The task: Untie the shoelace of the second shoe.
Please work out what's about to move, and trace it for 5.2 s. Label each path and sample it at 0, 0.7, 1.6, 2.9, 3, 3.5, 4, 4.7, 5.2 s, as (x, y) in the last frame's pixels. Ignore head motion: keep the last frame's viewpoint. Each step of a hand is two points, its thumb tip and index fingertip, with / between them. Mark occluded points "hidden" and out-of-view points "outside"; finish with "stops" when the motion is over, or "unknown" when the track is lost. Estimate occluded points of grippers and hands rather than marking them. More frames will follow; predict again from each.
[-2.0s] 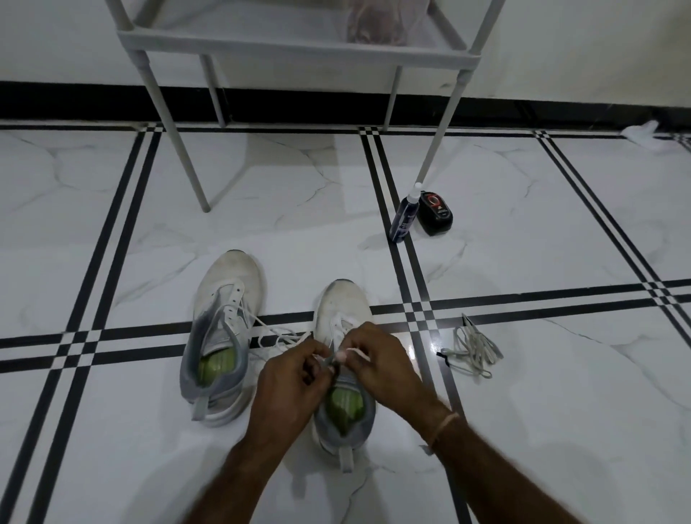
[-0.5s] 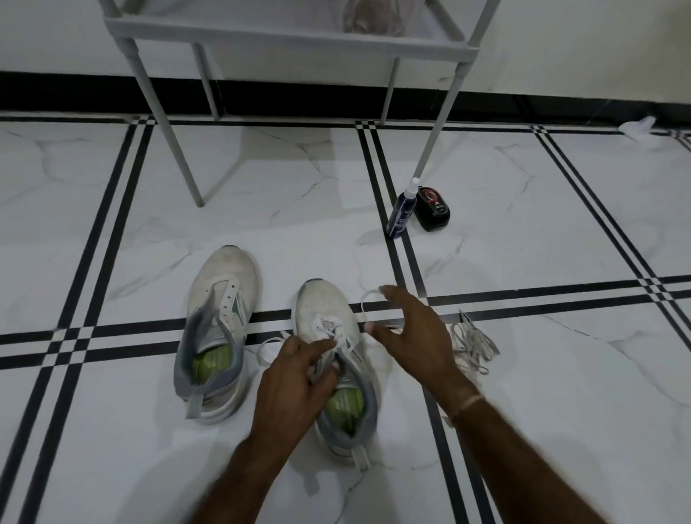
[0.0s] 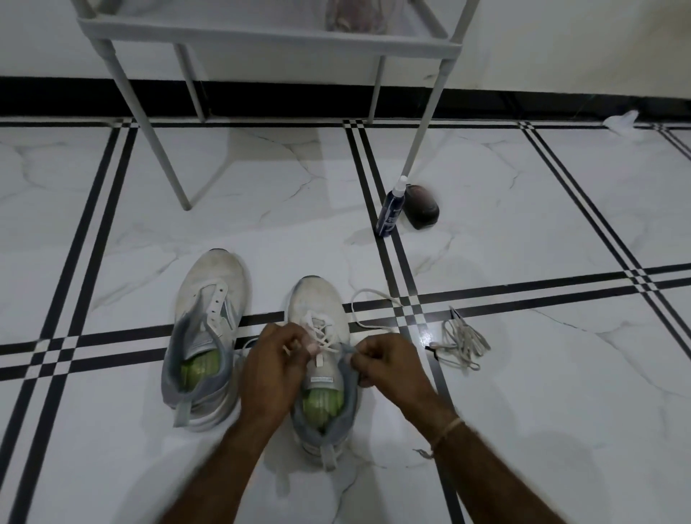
white and grey sneaker: (321, 370) (321, 371) (327, 366) (327, 373) (326, 372) (323, 384) (330, 381) (329, 389) (332, 389)
white shoelace: (323, 336) (321, 341) (313, 338) (317, 342) (320, 341) (322, 352) (330, 346) (320, 356) (325, 356)
left hand: (312, 342)/(311, 345) (333, 347)/(321, 342) (282, 321)/(282, 331) (334, 365)/(307, 335) (323, 357)/(312, 356) (311, 355)/(306, 369) (309, 354)/(303, 372) (307, 358)/(304, 376) (322, 362)/(319, 372)
right hand: (351, 358)/(352, 368) (338, 355)/(351, 368) (342, 354)/(354, 365) (336, 362)/(334, 338) (337, 359)/(329, 341) (318, 363)/(326, 358) (342, 339)/(348, 348) (323, 362)/(335, 363) (333, 360)/(341, 363)

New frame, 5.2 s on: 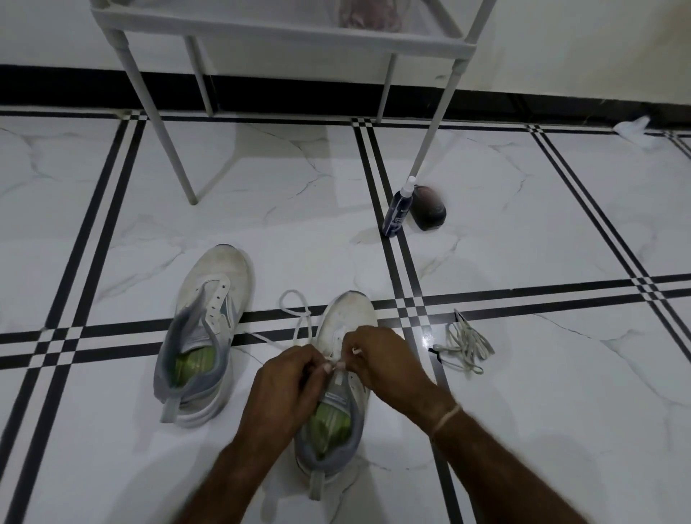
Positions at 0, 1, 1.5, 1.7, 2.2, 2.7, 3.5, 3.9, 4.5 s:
white shoelace: (329, 355) (364, 332) (331, 346) (326, 336) (326, 338) (331, 343) (315, 346) (320, 341) (302, 355)
left hand: (327, 361)/(323, 371) (320, 365)/(317, 369) (334, 351)/(330, 344) (311, 336)/(312, 342) (317, 322)/(319, 330) (335, 342)/(327, 345) (287, 326)/(297, 336) (307, 323)/(317, 334) (269, 334)/(276, 340)
right hand: (337, 360)/(345, 362) (406, 305)/(411, 308) (338, 362)/(346, 356) (364, 358)/(365, 369) (353, 360)/(361, 373) (350, 362)/(359, 374) (359, 361)/(365, 374) (354, 360)/(360, 375) (356, 364)/(361, 369)

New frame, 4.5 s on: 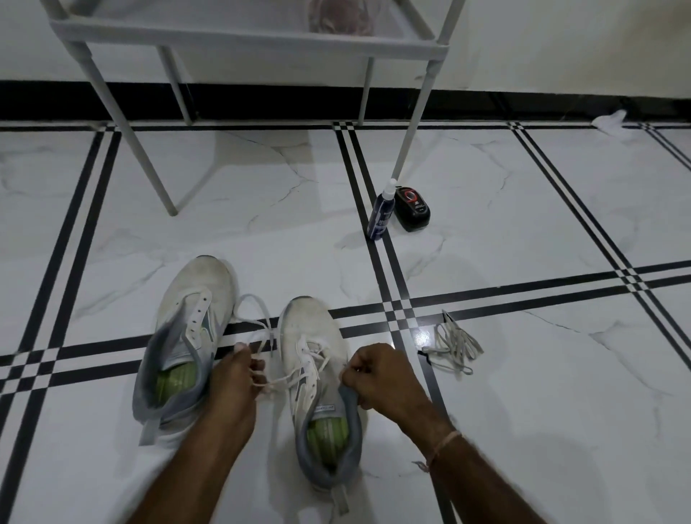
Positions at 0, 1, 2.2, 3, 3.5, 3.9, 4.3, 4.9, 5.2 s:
white shoelace: (288, 365) (312, 357) (323, 360) (322, 360) (335, 347) (329, 351) (315, 347) (308, 354) (322, 357)
left hand: (254, 345)/(260, 352) (299, 374)/(293, 389) (304, 371)/(294, 386) (301, 373)/(292, 386) (306, 378)/(304, 360) (321, 357)/(324, 346) (296, 342)/(300, 341) (273, 329)/(278, 337) (324, 352)/(320, 350)
right hand: (343, 372)/(348, 377) (335, 344)/(334, 362) (316, 366)/(327, 371) (329, 341)/(336, 351) (356, 327)/(365, 323) (316, 367)/(339, 350) (340, 362)/(349, 371) (335, 364)/(347, 373) (324, 363)/(342, 372)

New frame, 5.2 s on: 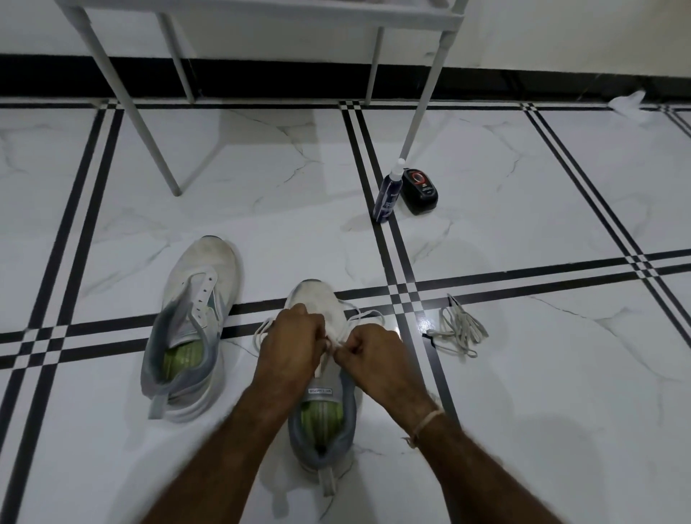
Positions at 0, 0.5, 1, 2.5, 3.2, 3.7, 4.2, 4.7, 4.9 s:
white shoelace: (327, 337) (323, 339) (324, 345) (314, 332) (318, 343) (322, 340) (335, 325) (373, 319) (347, 330)
left hand: (329, 333)/(325, 330) (333, 339)/(327, 335) (330, 343)/(326, 338) (296, 356)/(294, 356) (306, 355)/(301, 362) (306, 355)/(300, 363) (302, 356)/(297, 361) (299, 354)/(293, 362) (307, 350)/(302, 352)
right hand: (329, 343)/(347, 352) (332, 345)/(349, 351) (331, 345)/(348, 353) (344, 329)/(342, 335) (312, 350)/(321, 354) (317, 332)/(320, 343) (354, 305)/(345, 319) (388, 298)/(380, 306) (356, 340)/(364, 315)

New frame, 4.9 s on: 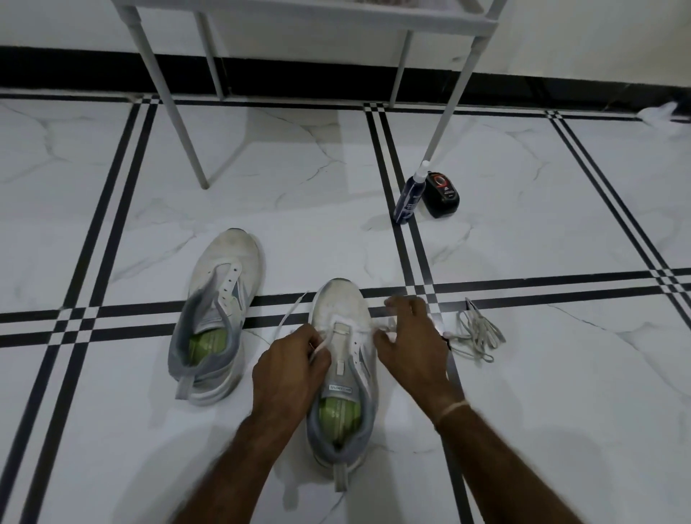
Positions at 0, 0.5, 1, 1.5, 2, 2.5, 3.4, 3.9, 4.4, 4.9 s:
white and grey sneaker: (340, 377) (333, 378) (336, 385) (338, 390) (335, 390) (337, 394) (335, 386) stops
white shoelace: (365, 327) (345, 310) (346, 323) (336, 335) (345, 334) (339, 339) (354, 319) (355, 320) (343, 328) (350, 292)
left hand: (326, 343)/(321, 346) (312, 345)/(303, 354) (325, 345)/(313, 353) (330, 344)/(316, 357) (329, 343)/(313, 355) (331, 347)/(317, 356) (321, 342)/(307, 352) (319, 341)/(308, 348) (326, 344)/(310, 355) (340, 343)/(330, 353)
right hand: (374, 337)/(382, 313) (356, 317)/(356, 322) (352, 317)/(361, 324) (336, 345)/(340, 333) (338, 339)/(347, 338) (336, 339)/(349, 335) (360, 312)/(365, 322) (355, 318)/(357, 326) (329, 342)/(334, 344) (339, 292)/(333, 299)

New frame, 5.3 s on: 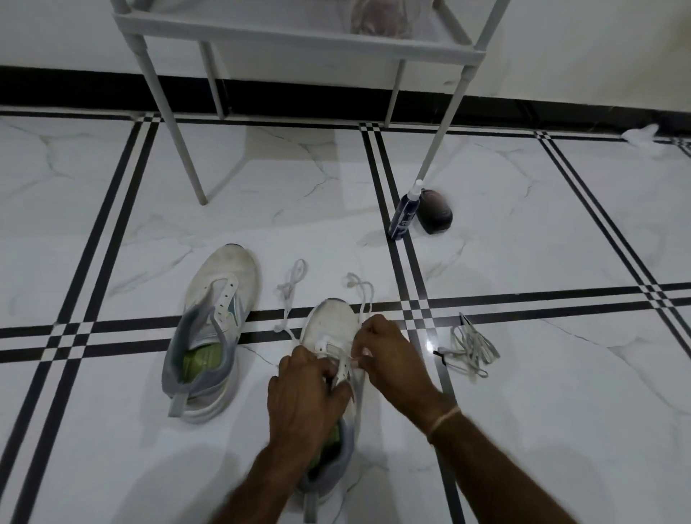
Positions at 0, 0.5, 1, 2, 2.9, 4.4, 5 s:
white and grey sneaker: (328, 400) (316, 397) (315, 400) (311, 400) (317, 392) stops
white shoelace: (351, 323) (366, 320) (345, 336) (385, 328) (399, 306) (406, 283) (418, 290)
left hand: (349, 376)/(336, 376) (329, 373)/(318, 381) (334, 375)/(321, 380) (327, 377)/(314, 384) (345, 298)/(358, 317) (373, 260)/(374, 273) (398, 265)/(393, 273)
right hand: (358, 363)/(354, 356) (394, 302)/(381, 310) (354, 345)/(344, 348) (409, 276)/(407, 297) (407, 247)/(385, 269) (396, 269)/(395, 293) (409, 278)/(398, 296)

